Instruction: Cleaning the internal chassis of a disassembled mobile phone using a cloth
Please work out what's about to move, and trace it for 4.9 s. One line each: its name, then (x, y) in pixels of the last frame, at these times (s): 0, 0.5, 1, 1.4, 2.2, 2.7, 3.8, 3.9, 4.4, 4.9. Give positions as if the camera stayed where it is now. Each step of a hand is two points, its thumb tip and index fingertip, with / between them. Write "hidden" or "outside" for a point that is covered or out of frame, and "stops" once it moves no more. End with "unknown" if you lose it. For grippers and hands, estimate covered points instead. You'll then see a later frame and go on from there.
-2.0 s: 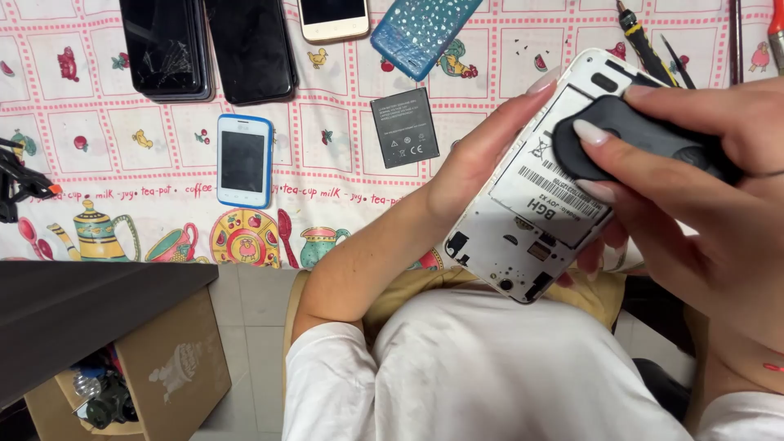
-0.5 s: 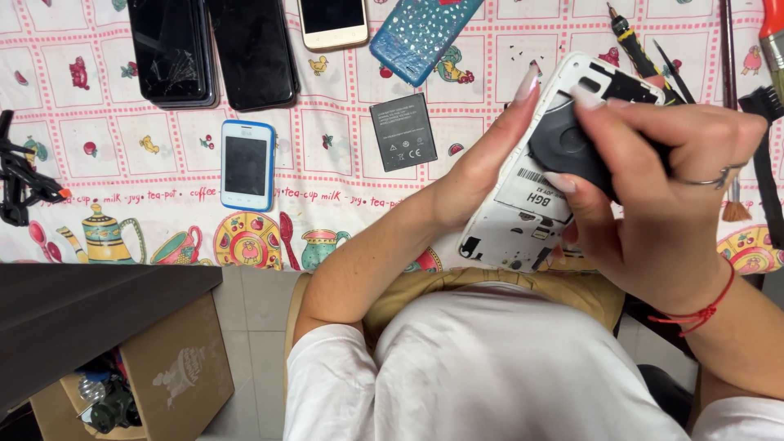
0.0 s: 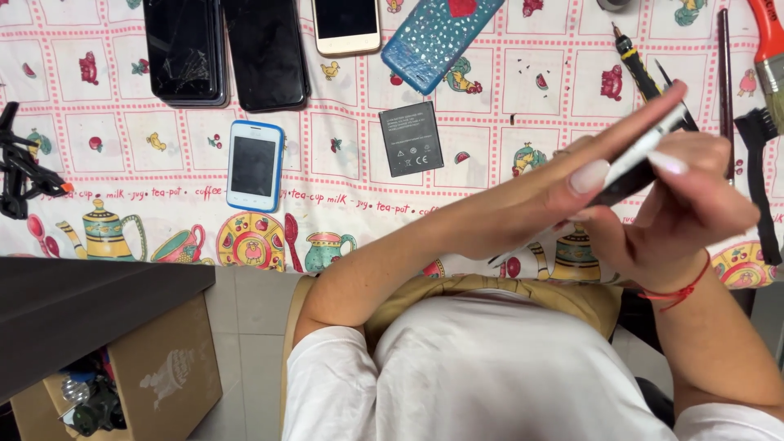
white smartphone with back cover removed: (612, 169) (605, 200) (614, 205) (606, 203) (597, 147) (559, 123) (540, 117) (544, 124) (553, 132) (567, 146)
flat black pry tool: (627, 184) hidden hidden hidden (719, 206) (676, 194) (654, 209) (655, 207) (684, 205) (662, 209)
left hand: (597, 175)/(680, 97) (605, 168)/(686, 106) (621, 165)/(670, 94) (602, 171)/(667, 105) (618, 215)/(598, 107) (588, 144)/(554, 93) (565, 136)/(515, 72) (571, 145)/(522, 88) (583, 166)/(527, 98) (596, 182)/(527, 126)
right hand: (589, 212)/(676, 176) (603, 211)/(670, 207) (662, 167)/(712, 191) (633, 190)/(714, 191) (754, 234)/(718, 164) (655, 178)/(646, 178) (634, 196)/(630, 185) (638, 198)/(633, 181) (669, 193)/(657, 176) (654, 200)/(654, 174)

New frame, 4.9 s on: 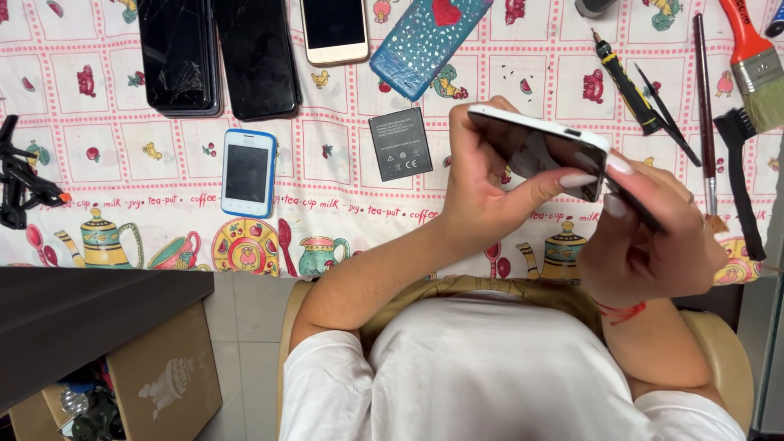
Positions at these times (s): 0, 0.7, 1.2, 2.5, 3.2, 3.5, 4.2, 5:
white smartphone with back cover removed: (544, 147) (570, 163) (572, 149) (557, 137) (537, 126) (542, 167) (547, 173) (551, 168)
flat black pry tool: (635, 205) (678, 210) (679, 180) (649, 180) (709, 161) (676, 171) (637, 191) (638, 166)
left hand: (572, 181)/(506, 128) (588, 196)/(528, 144) (577, 178)/(521, 132) (597, 197)/(528, 55) (507, 80)/(567, 80) (566, 135)/(583, 81) (567, 157)/(577, 87) (571, 147)/(566, 81)
right hand: (627, 196)/(626, 172) (664, 200)/(659, 173) (666, 172)/(660, 149) (634, 171)/(633, 151) (713, 148)/(675, 145) (679, 154)/(636, 149) (647, 170)/(636, 233) (649, 138)/(615, 157)

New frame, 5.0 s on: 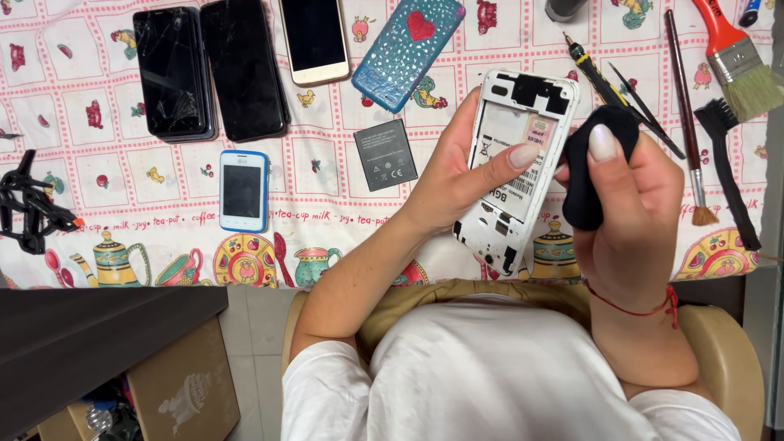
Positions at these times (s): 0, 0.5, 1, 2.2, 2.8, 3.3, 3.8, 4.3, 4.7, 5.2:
white smartphone with back cover removed: (516, 172) (521, 172) (513, 169) (521, 166) (530, 168) (530, 166) (538, 198) (542, 202) (547, 207) (544, 193)
flat black pry tool: (597, 165) (611, 149) (597, 166) (601, 169) (608, 175) (610, 197) (629, 225) (632, 245) (638, 247) (627, 238)
left hand: (529, 151)/(525, 88) (536, 153)/(530, 86) (530, 146)/(526, 82) (540, 158)/(527, 99) (543, 169)/(532, 104) (537, 185)/(518, 140) (535, 211)/(530, 179) (538, 219)/(539, 181) (537, 215)/(539, 187) (543, 212)/(539, 170)
right hand: (602, 138)/(576, 157) (618, 115)/(591, 161) (594, 137)/(565, 150) (598, 144)/(596, 173) (602, 159)/(603, 174) (591, 195)/(602, 195) (613, 222)/(607, 232) (575, 255)/(605, 238) (566, 255)/(619, 244) (566, 231)/(622, 228)

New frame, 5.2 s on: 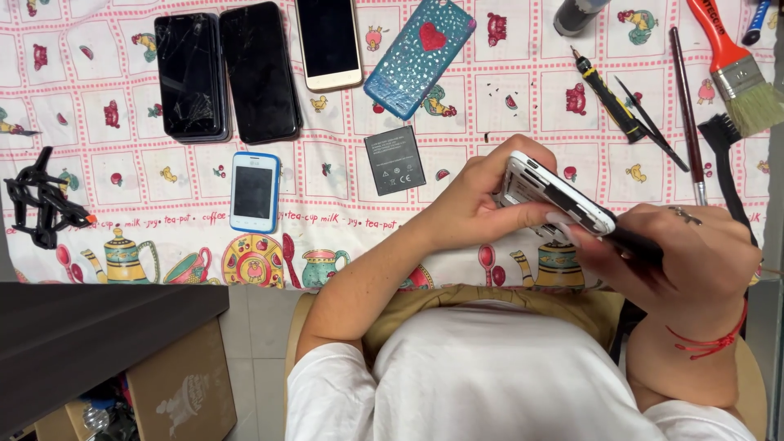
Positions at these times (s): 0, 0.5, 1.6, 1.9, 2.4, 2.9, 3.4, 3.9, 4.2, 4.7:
white smartphone with back cover removed: (555, 198) (559, 192) (551, 203) (553, 193) (553, 193) (558, 204) (552, 213) (556, 210) (545, 195) (544, 180)
flat black pry tool: (636, 245) (639, 234) (642, 209) (625, 196) (628, 196) (647, 252) (619, 256) (648, 234) (647, 212) (620, 213)
left hand: (554, 217)/(551, 175) (559, 208)/(547, 170) (560, 211)/(572, 139) (563, 198)/(567, 132) (563, 198)/(565, 138) (549, 213)/(543, 190) (547, 211)/(542, 191) (548, 224)/(542, 193) (558, 206)/(556, 104) (562, 239)/(568, 97)
right hand: (575, 237)/(631, 235) (579, 227)/(633, 226) (649, 174)/(650, 218) (650, 158)/(628, 203) (656, 158)/(634, 206) (578, 235)/(619, 231) (564, 237)/(615, 253) (581, 252)/(638, 244) (612, 202)/(634, 223) (620, 194)/(614, 208)

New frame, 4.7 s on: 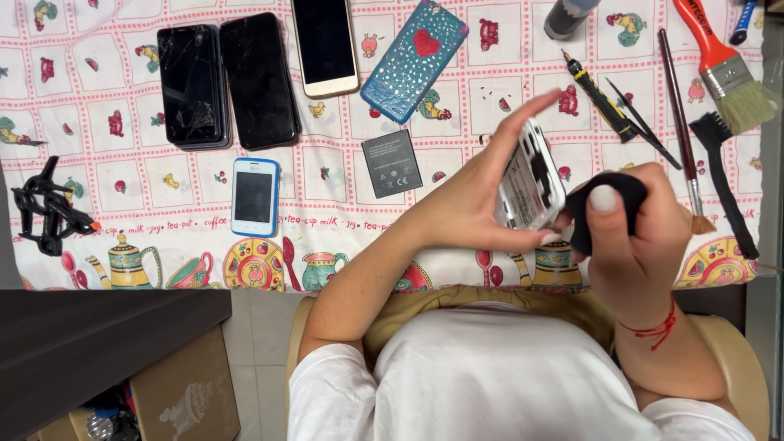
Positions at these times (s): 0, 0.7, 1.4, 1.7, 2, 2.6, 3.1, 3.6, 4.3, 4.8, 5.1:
white smartphone with back cover removed: (532, 178) (533, 182) (534, 167) (527, 161) (524, 162) (528, 177) (524, 167) stops
flat black pry tool: (606, 208) (611, 226) (613, 204) (602, 195) (603, 187) (603, 183) (607, 167) (604, 155) (597, 142) (563, 141) (560, 147)
left hand: (551, 235)/(551, 97) (550, 234)/(559, 112) (556, 217)/(540, 99) (546, 210)/(525, 115) (532, 192)/(522, 131) (520, 184)/(520, 161) (520, 179)/(511, 151) (524, 177)/(508, 153) (523, 172)/(511, 150) (518, 167)/(518, 142) (520, 170)/(522, 148)
right hand: (605, 189)/(601, 203) (605, 205)/(582, 186) (600, 187)/(581, 166) (586, 189)/(568, 166) (584, 183)/(565, 160) (592, 192)/(554, 172) (586, 170)/(560, 146) (584, 165)/(554, 141) (571, 147)/(544, 142) (554, 148)/(547, 121) (553, 156)/(549, 123)

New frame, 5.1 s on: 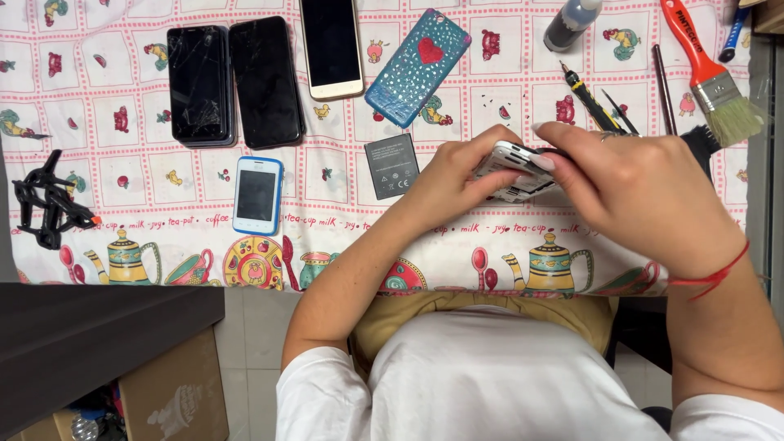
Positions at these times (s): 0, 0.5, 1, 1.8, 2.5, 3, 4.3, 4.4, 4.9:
white smartphone with back cover removed: (519, 172) (519, 171) (516, 176) (520, 173) (525, 170) (532, 178) (522, 188) (521, 185) (518, 192)
flat black pry tool: (557, 156) (579, 158) (543, 161) (565, 165) (570, 167) (587, 170) (598, 172) (596, 173) (587, 168)
right hand: (550, 163)/(547, 132) (559, 153)/(542, 132) (534, 174)/(530, 140) (536, 184)/(555, 150) (540, 179)/(556, 141) (590, 183)/(577, 166) (574, 155)/(574, 176) (586, 151)/(583, 173) (591, 141)/(593, 165)

